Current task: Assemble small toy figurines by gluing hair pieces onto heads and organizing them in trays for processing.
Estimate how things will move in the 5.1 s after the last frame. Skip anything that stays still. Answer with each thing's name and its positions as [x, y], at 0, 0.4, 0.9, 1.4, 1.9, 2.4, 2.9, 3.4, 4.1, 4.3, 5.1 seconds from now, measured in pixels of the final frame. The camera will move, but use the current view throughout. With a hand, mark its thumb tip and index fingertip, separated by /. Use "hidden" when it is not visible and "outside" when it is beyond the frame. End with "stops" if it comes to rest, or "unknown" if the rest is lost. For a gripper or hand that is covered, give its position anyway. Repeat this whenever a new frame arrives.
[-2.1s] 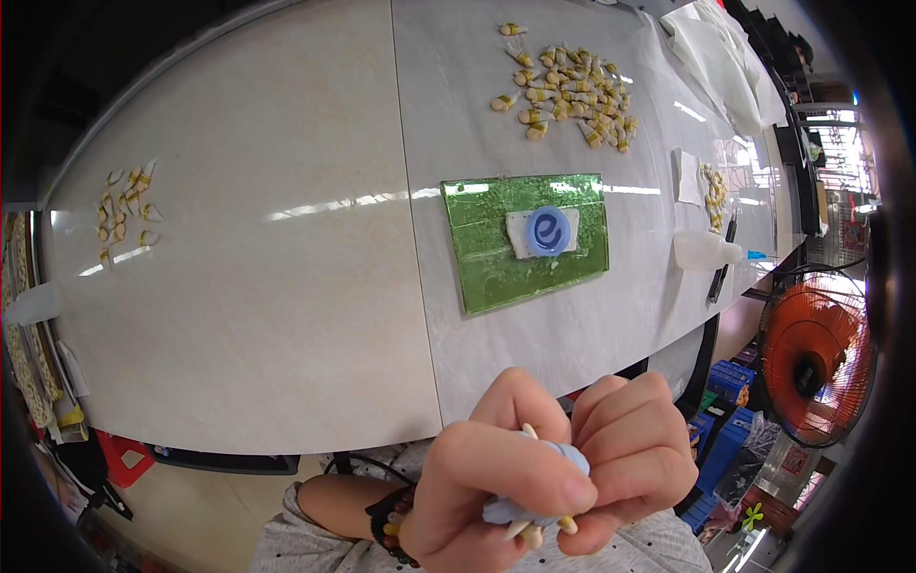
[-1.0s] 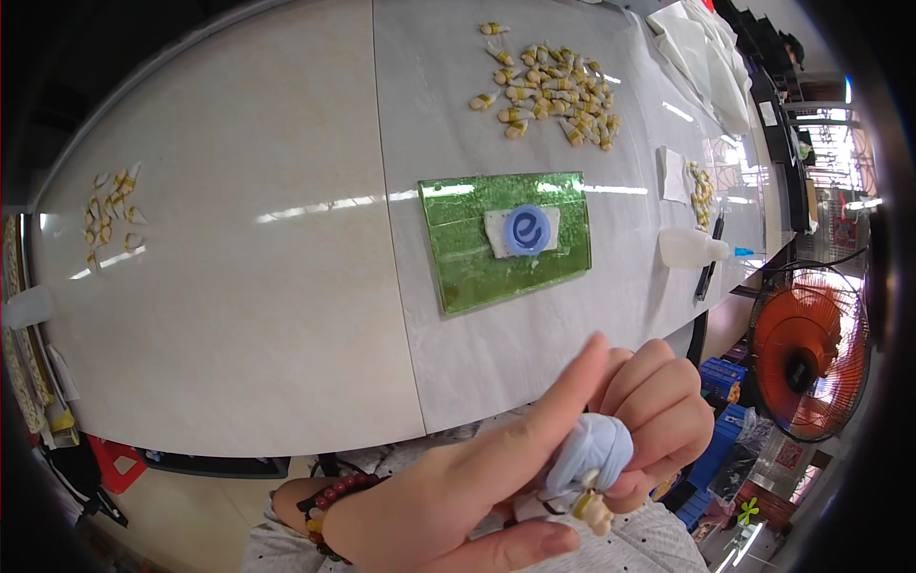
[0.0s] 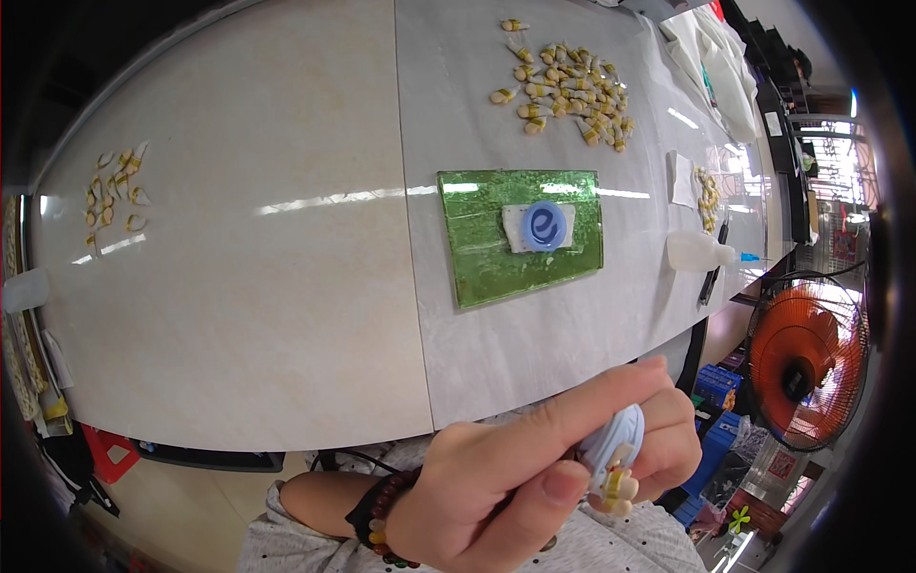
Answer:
blue-haired toy figurine: [610, 458] [608, 462] [576, 461] [578, 460] [705, 375] hidden hidden hidden hidden hidden hidden
glue bottle with blue needle tip: [700, 254] [700, 254] [700, 254] [700, 254] [700, 254] [700, 254] [700, 254] [700, 254] [700, 254] [700, 254] [769, 276]
left hand: [582, 485]/[661, 333] [563, 511]/[668, 370] [513, 483]/[604, 382] [543, 505]/[595, 412] [523, 448]/[516, 386] [445, 339]/[446, 288] [439, 313]/[443, 279] [430, 318]/[437, 283] unknown
right hand: [566, 475]/[603, 461] [559, 501]/[612, 474] [564, 475]/[599, 446] [550, 508]/[570, 452] [688, 382]/[690, 376] [619, 280]/[617, 269] [613, 280]/[610, 268] [613, 285]/[617, 263] [673, 356]/[704, 325] [666, 281]/[698, 244] [662, 276]/[676, 267]

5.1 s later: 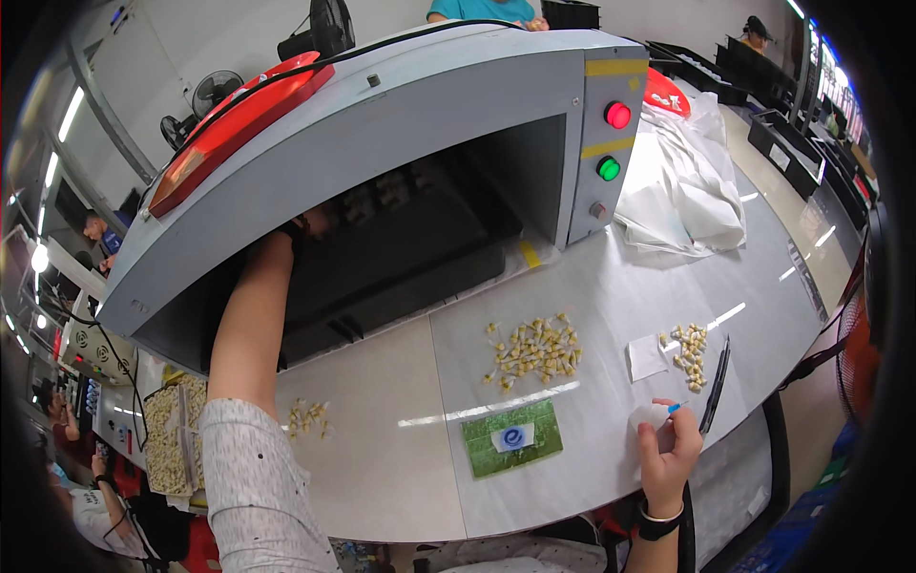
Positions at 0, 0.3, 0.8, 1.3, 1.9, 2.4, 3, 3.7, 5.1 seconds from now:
blue-haired toy figurine: hidden [336, 225] [468, 552] [476, 529] [466, 526] [478, 531] [474, 531] [462, 526] [466, 543]
glue bottle with blue needle tip: [650, 418] [646, 422] [648, 416] [612, 462] [561, 501] [527, 512] [512, 511] [594, 422] [576, 432]
black and silver utility knife: [716, 385] [716, 385] [716, 385] [716, 385] [716, 385] [716, 385] [716, 385] [716, 385] [602, 548]
left hand: [319, 204]/[318, 182] [334, 234]/[332, 218] [492, 568]/[503, 514] [473, 556]/[486, 502] [486, 558]/[470, 501] [496, 559]/[487, 503] [488, 560]/[484, 504] [478, 564]/[462, 513] outside/[484, 523]
right hand: [646, 429]/[661, 416] [642, 430]/[656, 417] [643, 422]/[653, 407] [637, 464]/[644, 435] [616, 528]/[598, 496] [589, 543]/[558, 516] [576, 544]/[546, 516] [629, 431]/[652, 387] [588, 572]/[611, 527]

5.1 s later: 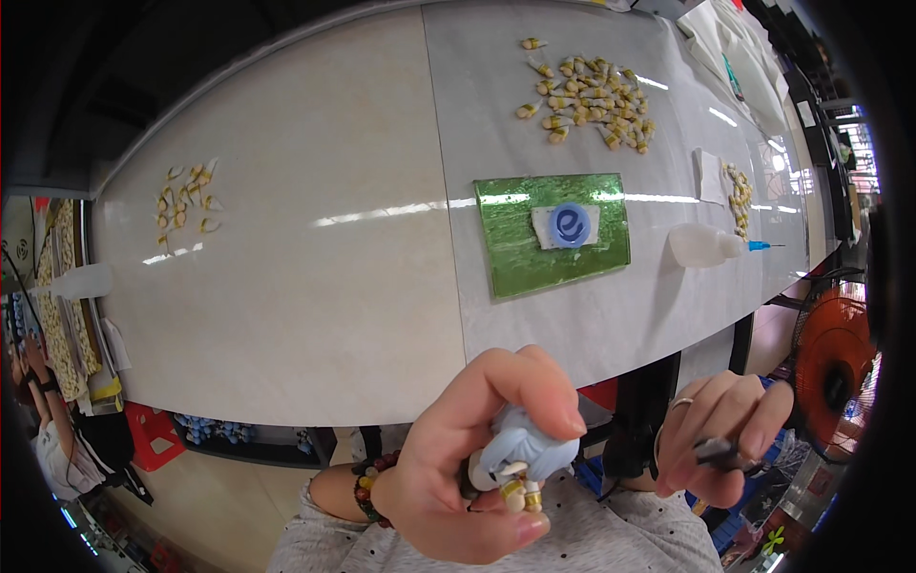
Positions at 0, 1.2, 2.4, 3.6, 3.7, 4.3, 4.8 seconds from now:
blue-haired toy figurine: [521, 458] [536, 460] [549, 457] [542, 457] [540, 458] [517, 452] [545, 453]
black and silver utility knife: [724, 453] [672, 463] [706, 467] [730, 480] [718, 465] [760, 280] [741, 262]
left hand: [532, 517]/[569, 418] [539, 520]/[580, 423] [534, 519]/[597, 423] [552, 501]/[584, 416] [528, 521]/[580, 443] [528, 517]/[529, 412] [551, 498]/[585, 384]
right hand: [728, 497]/[755, 423] [641, 503]/[643, 471] [628, 512]/[637, 477] [724, 502]/[732, 484] [750, 473]/[745, 460] [763, 254]/[772, 231] [728, 396]/[748, 362]

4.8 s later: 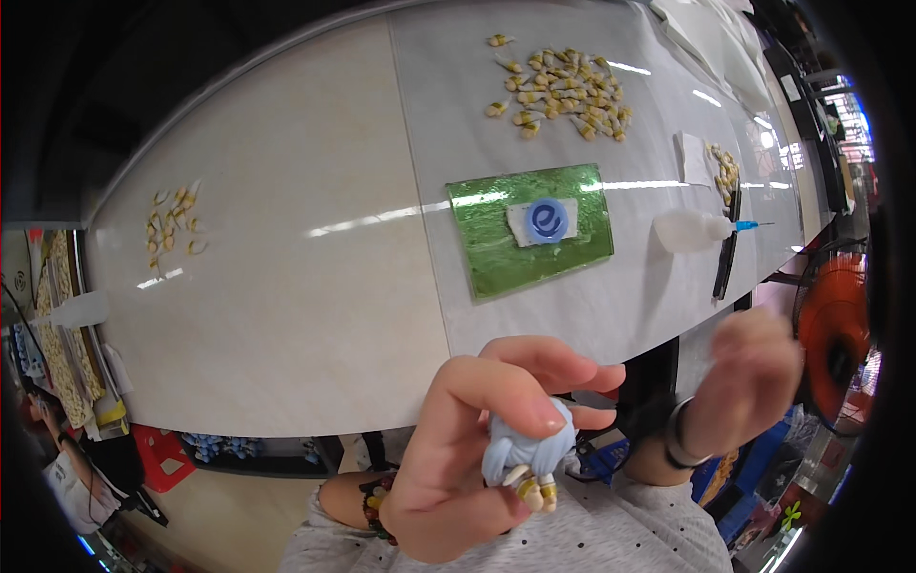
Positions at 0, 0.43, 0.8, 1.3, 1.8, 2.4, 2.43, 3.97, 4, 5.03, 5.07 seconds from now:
blue-haired toy figurine: [527, 453] [526, 424] [576, 416] [600, 413] [769, 332] hidden hidden hidden hidden hidden hidden
blue-haired toy figurine: hidden hidden hidden hidden hidden hidden hidden hidden hidden [524, 479] [528, 459]
glue bottle with blue needle tip: [691, 231] [691, 231] [691, 231] [691, 231] [691, 231] [691, 231] [691, 231] [672, 260] [672, 258] [689, 262] [691, 265]
left hand: [538, 497]/[561, 381] [525, 494]/[531, 360] [575, 495]/[586, 317] [615, 537]/[586, 313] [553, 419]/[533, 302] [486, 380]/[411, 235] [482, 378]/[407, 235] outside outside [533, 526]/[578, 407] [543, 531]/[569, 377]
right hand: [723, 381]/[742, 345] [522, 466]/[540, 415] [563, 472]/[562, 415] [599, 467]/[579, 421] [761, 342]/[760, 336] [656, 257]/[656, 252] [655, 257]/[657, 251] [667, 264]/[673, 247] [666, 265]/[674, 247] [678, 271]/[682, 242] [681, 271]/[685, 239]

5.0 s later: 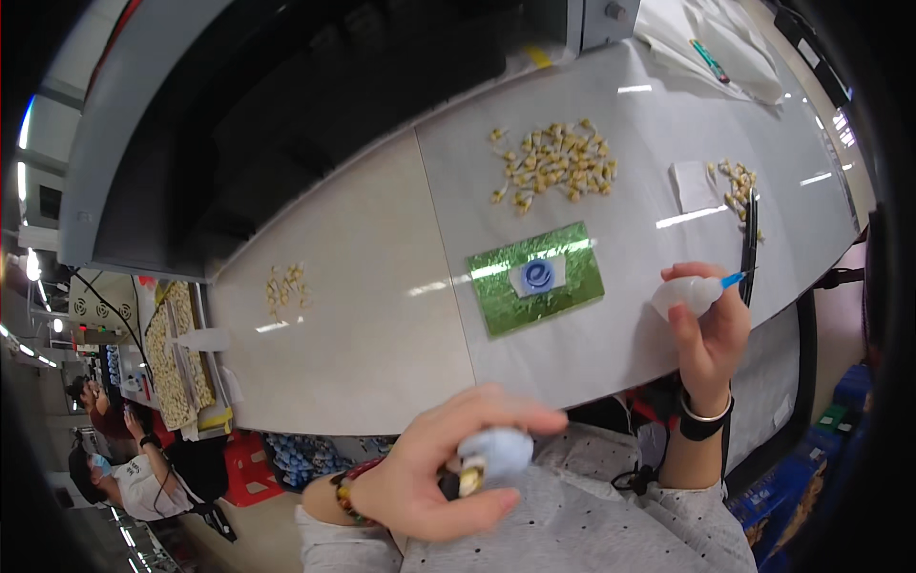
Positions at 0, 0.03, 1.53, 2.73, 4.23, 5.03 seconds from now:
blue-haired toy figurine: [490, 458] [490, 441] [473, 422] [485, 430] [477, 435] [500, 433]
glue bottle with blue needle tip: [688, 295] [689, 298] [554, 385] [490, 383] [637, 266] [617, 271]
left hand: [497, 501]/[533, 411] [497, 502]/[528, 390] [464, 484]/[492, 382] [513, 477]/[507, 392] [513, 482]/[491, 402] [496, 498]/[525, 376]
right hand: [672, 306]/[679, 277] [675, 305]/[682, 274] [723, 414]/[662, 383] [652, 443]/[599, 404] [706, 274]/[727, 226] [844, 366]/[857, 307]

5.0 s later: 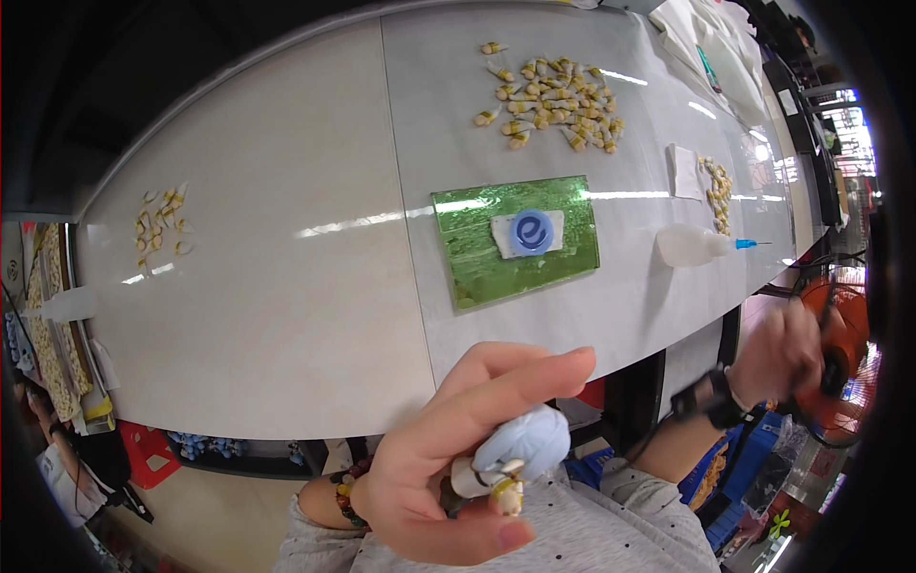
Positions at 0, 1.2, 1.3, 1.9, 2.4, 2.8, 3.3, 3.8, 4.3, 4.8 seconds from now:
blue-haired toy figurine: [515, 456] [452, 440] [470, 444] [478, 454] [488, 457] [489, 452] [465, 435] [499, 458] [504, 468] [484, 452]
black and silver utility knife: hidden [646, 453] [641, 456] [642, 458] [654, 454] [670, 446] [641, 444] [630, 464] [665, 444] [632, 463]
left hand: [511, 534]/[557, 377] [508, 520]/[456, 419] [494, 504]/[441, 447] [513, 536]/[439, 479] [496, 514]/[478, 467] [501, 517]/[494, 459] [463, 557]/[423, 454] [491, 525]/[458, 486] [499, 516]/[477, 482] [486, 521]/[429, 479]
right hand: [806, 370]/[822, 324] [652, 505]/[637, 445] [632, 493]/[616, 451] [564, 498]/[568, 462] [563, 488]/[569, 470] [563, 473]/[576, 458] [664, 452]/[637, 448] [603, 491]/[580, 469] [580, 493]/[574, 468] [561, 498]/[565, 470]

